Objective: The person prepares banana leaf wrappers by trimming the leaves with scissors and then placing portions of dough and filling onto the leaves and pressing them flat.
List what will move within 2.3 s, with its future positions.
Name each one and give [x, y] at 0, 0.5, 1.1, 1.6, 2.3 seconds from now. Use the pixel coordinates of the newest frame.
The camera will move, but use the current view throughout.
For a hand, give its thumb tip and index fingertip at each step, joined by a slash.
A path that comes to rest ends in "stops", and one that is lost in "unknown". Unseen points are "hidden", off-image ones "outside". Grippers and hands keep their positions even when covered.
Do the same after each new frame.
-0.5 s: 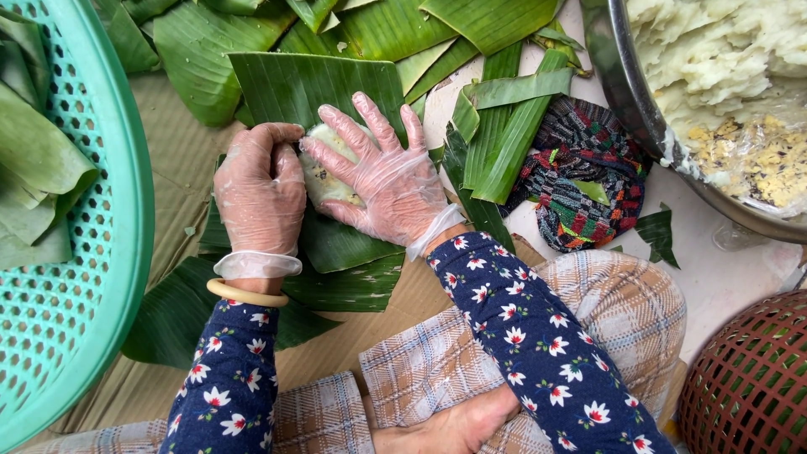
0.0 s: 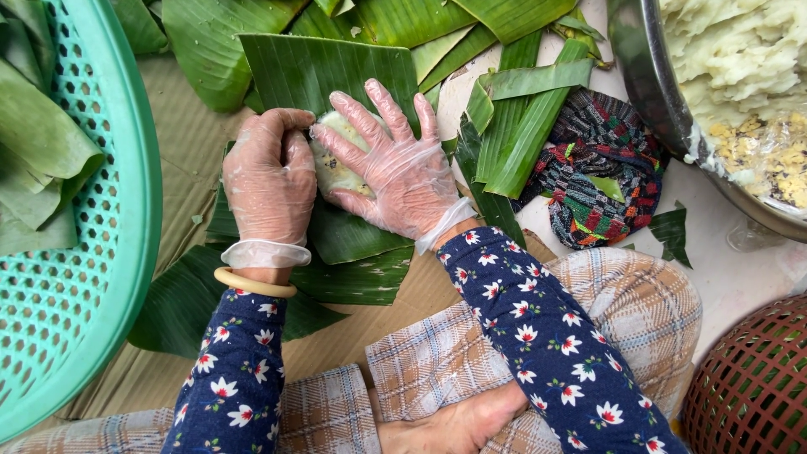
white dough portion with filling: [345, 154] [345, 156] [342, 148] [360, 151] [379, 151]
left hand: [288, 138]/[308, 122] [289, 136]/[308, 119] [284, 137]/[304, 121] [292, 143]/[299, 123] [397, 163]/[379, 98]
right hand: [328, 195]/[319, 125] [326, 193]/[318, 123] [332, 170]/[315, 99] [398, 169]/[394, 104] [521, 153]/[518, 103]

